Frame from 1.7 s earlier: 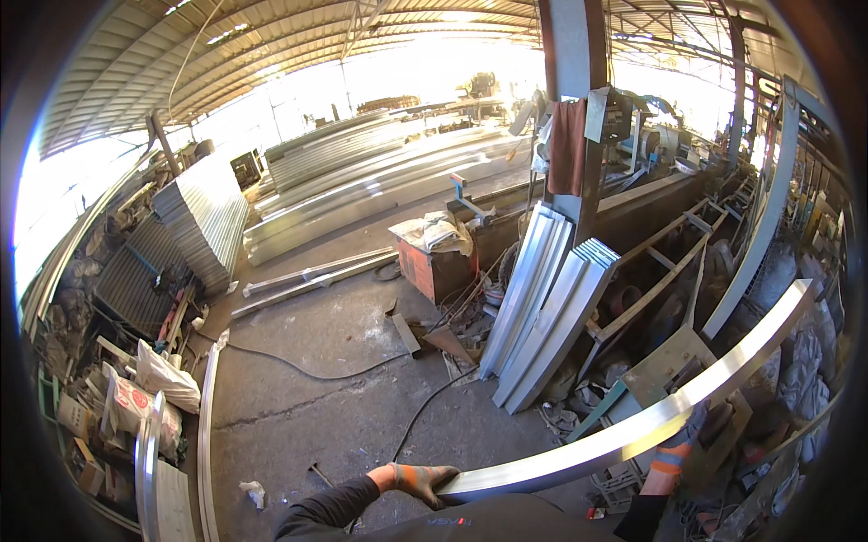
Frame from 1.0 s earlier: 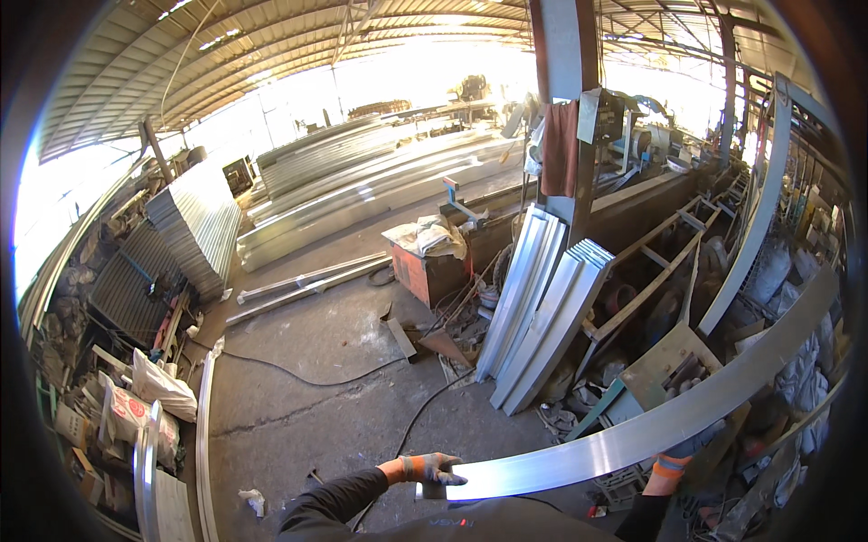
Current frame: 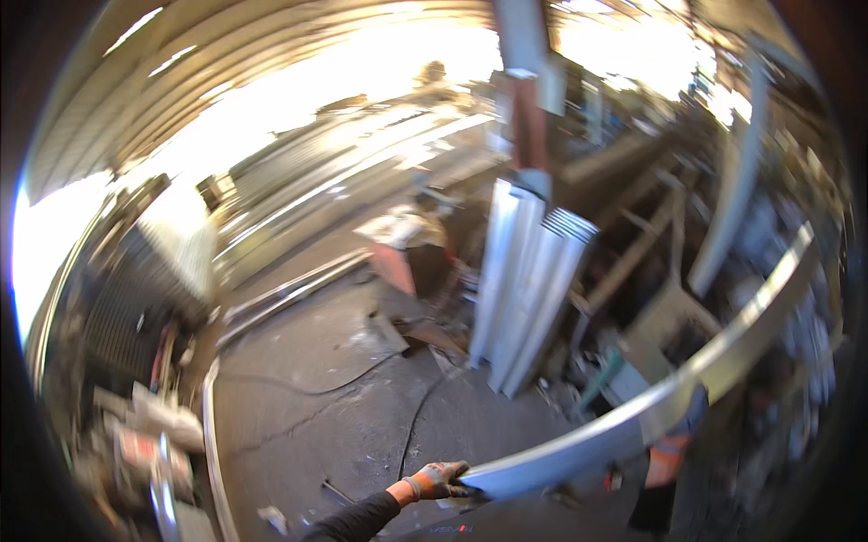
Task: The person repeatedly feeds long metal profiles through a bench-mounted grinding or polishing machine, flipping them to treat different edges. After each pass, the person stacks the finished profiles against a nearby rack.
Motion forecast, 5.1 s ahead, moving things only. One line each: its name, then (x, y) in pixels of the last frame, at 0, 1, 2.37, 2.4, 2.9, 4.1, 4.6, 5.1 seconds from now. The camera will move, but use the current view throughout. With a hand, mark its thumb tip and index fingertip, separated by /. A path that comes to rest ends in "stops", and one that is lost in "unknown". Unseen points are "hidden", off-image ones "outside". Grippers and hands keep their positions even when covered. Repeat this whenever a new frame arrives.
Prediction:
pair of long rectangular aluminium profiles: (651, 411) (692, 368) (640, 440) (647, 432) (700, 370) (642, 438) (698, 384) (693, 399)
left hand: (472, 493)/(464, 475) (639, 438)/(629, 431) outside/(480, 539) outside/(484, 536) (655, 451)/(641, 436) (508, 527)/(502, 528) (664, 441)/(640, 446) (640, 467)/(617, 472)
right hand: (692, 389)/(685, 375) (698, 326)/(711, 324) (618, 442)/(637, 428) (624, 437)/(642, 423) (708, 341)/(721, 332) (635, 446)/(663, 433) (698, 345)/(712, 339) (695, 374)/(705, 365)

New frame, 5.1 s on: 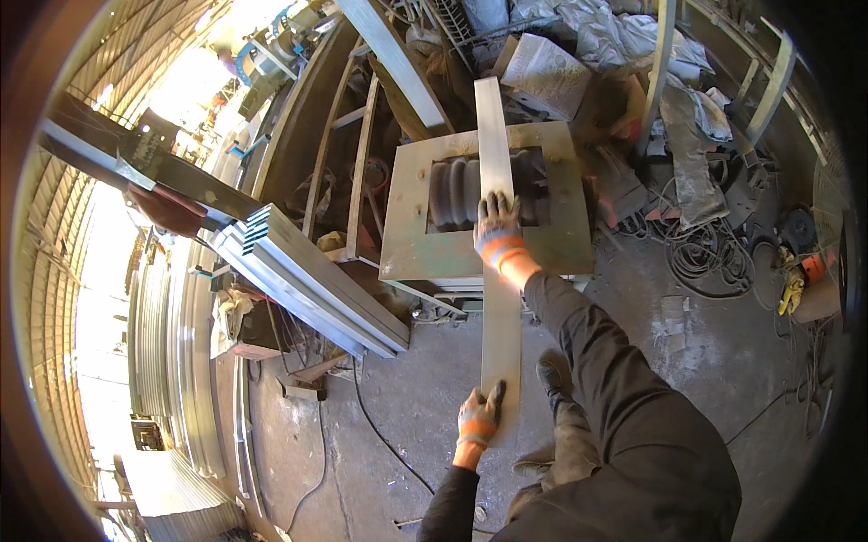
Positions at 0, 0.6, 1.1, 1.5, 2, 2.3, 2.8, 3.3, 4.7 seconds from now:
pair of long rectangular aluminium profiles: (500, 255) (491, 374) (478, 235) (485, 212) (480, 351) (461, 428) (456, 448) (459, 476) (446, 455)
left hand: (501, 385)/(491, 397) (480, 538)/(462, 528) (496, 392)/(466, 360) (500, 359)/(481, 329) (482, 513)/(466, 494) outside outside outside outside
right hand: (481, 223)/(486, 199) (464, 416)/(475, 384) (466, 207)/(474, 180) (480, 188)/(483, 162) (468, 366)/(478, 334) (446, 447)/(478, 417) (455, 475)/(458, 459) (467, 483)/(456, 483) (431, 466)/(448, 440)

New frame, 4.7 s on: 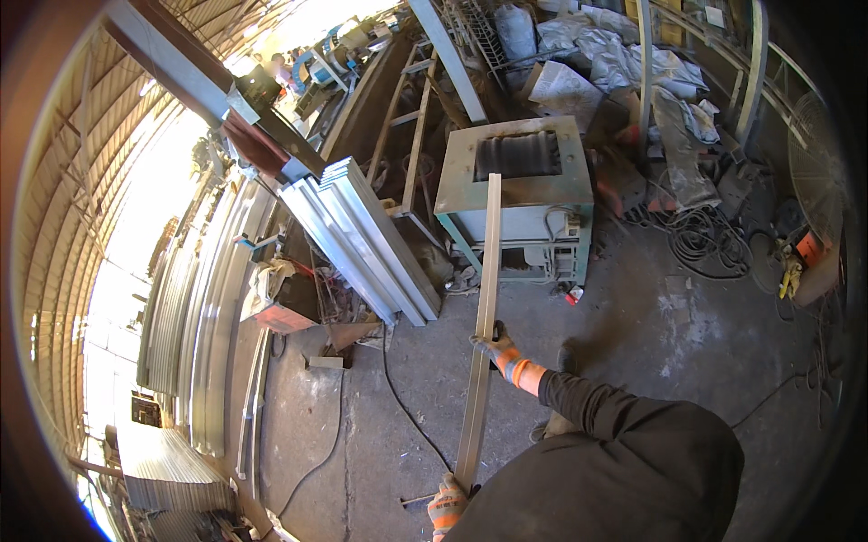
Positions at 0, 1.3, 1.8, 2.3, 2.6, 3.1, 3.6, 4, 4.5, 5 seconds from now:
pair of long rectangular aluminium profiles: (484, 325) (518, 159) (520, 195) (511, 273) (509, 244) (517, 172) (519, 169) (514, 245) (457, 383) (331, 283)
left hand: (478, 489)/(448, 479) (513, 210)/(516, 224) (512, 300)/(512, 310) (492, 431)/(481, 439) (495, 406)/(476, 400) (524, 261)/(511, 256) (517, 269)/(520, 253) (512, 397)/(499, 391) (432, 487)/(411, 490) (339, 477)/(282, 484)
right hand: (470, 339)/(484, 323) (507, 131)/(506, 119) (506, 190)/(508, 176) (487, 308)/(494, 280) (497, 262)/(510, 231) (505, 163)/(509, 148) (501, 164)/(504, 151) (494, 262)/(499, 242) (486, 363)/(450, 346) (333, 276)/(326, 260)

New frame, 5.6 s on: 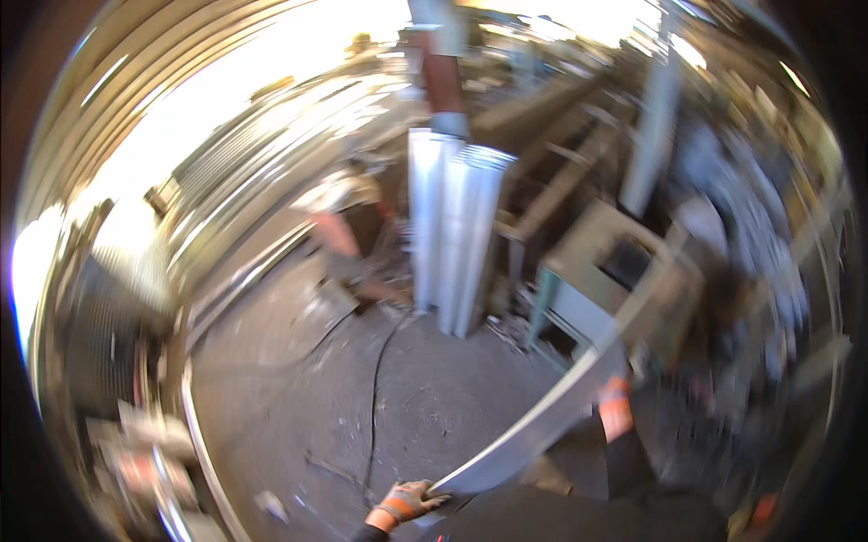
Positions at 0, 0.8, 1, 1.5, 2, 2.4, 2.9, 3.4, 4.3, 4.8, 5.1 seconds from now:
pair of long rectangular aluminium profiles: (576, 393) (645, 294) (638, 302) (600, 359) (604, 352) (647, 284) (626, 315) (575, 375) (644, 296) (596, 361) (590, 377)
left hand: (446, 500)/(429, 489) (599, 351)/(582, 367) (580, 370)/(566, 385) (484, 472)/(473, 475) (479, 484)/(464, 463) (602, 365)/(592, 350) (540, 436)/(529, 419) (441, 497)/(433, 478) (603, 349)/(590, 360) (492, 459)/(480, 464) (479, 497)/(467, 481)
right hand: (620, 356)/(613, 349) (646, 250)/(663, 247) (641, 264)/(656, 257) (592, 348)/(612, 332) (595, 341)/(613, 321) (653, 257)/(665, 247) (623, 304)/(636, 291) (561, 378)/(589, 359) (644, 266)/(654, 259) (581, 356)/(601, 344) (565, 381)/(588, 366)

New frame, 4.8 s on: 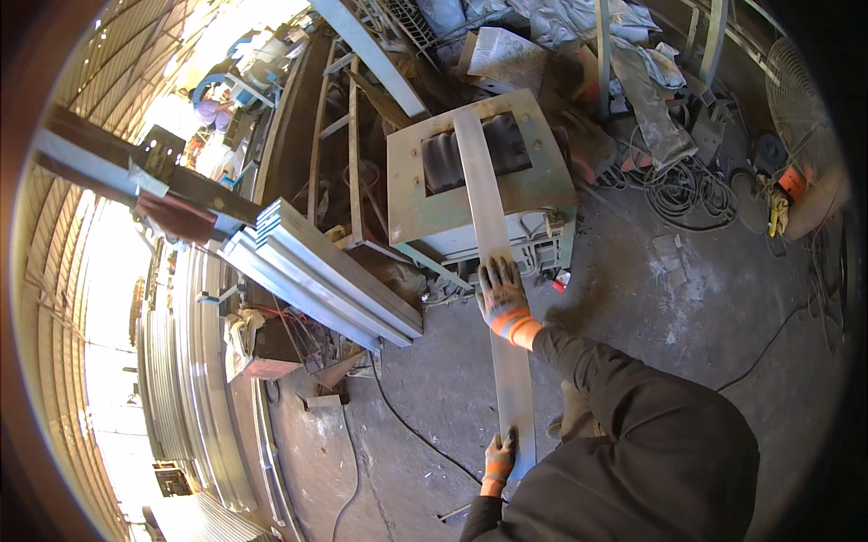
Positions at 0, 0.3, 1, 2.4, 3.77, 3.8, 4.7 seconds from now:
pair of long rectangular aluminium profiles: (499, 278) (506, 300) (478, 172) (497, 411) (500, 308) (499, 294) (494, 214)
left hand: (512, 430)/(511, 437) (533, 468)/(515, 462) (509, 284)/(490, 255) (487, 530)/(484, 519) (523, 479)/(503, 483) (523, 465)/(504, 471) (512, 336)/(517, 344)
right hand: (479, 294)/(483, 265) (488, 327)/(492, 295) (462, 144)/(460, 125) (512, 411)/(502, 413) (496, 328)/(510, 301) (491, 313)/(508, 286) (471, 210)/(474, 188)

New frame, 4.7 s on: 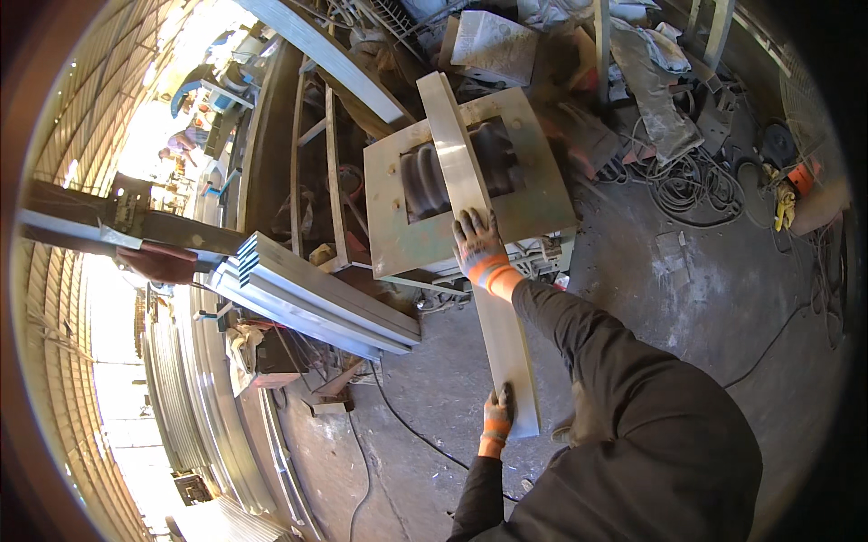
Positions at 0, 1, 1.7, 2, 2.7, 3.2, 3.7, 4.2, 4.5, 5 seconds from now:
pair of long rectangular aluminium profiles: (483, 251) (488, 352) (465, 203) (473, 234) (481, 441) (327, 538) (273, 400) (291, 325) (294, 301) (305, 290)
left hand: (504, 383)/(510, 384) (520, 498)/(499, 489) (488, 299)/(487, 310) (505, 365)/(497, 368) (497, 538)/(482, 532) outside (279, 424)/(274, 414) (275, 332)/(269, 320) (269, 303)/(269, 294) (278, 286)/(283, 288)
right hand: (457, 249)/(458, 221) (483, 367)/(486, 324) (432, 180)/(437, 158) (449, 233)/(451, 209) (462, 461)/(455, 428) (355, 514)/(336, 508) (313, 413)/(299, 393) (309, 343)/(311, 325) (313, 315)/(316, 300) (331, 305)/(329, 301)

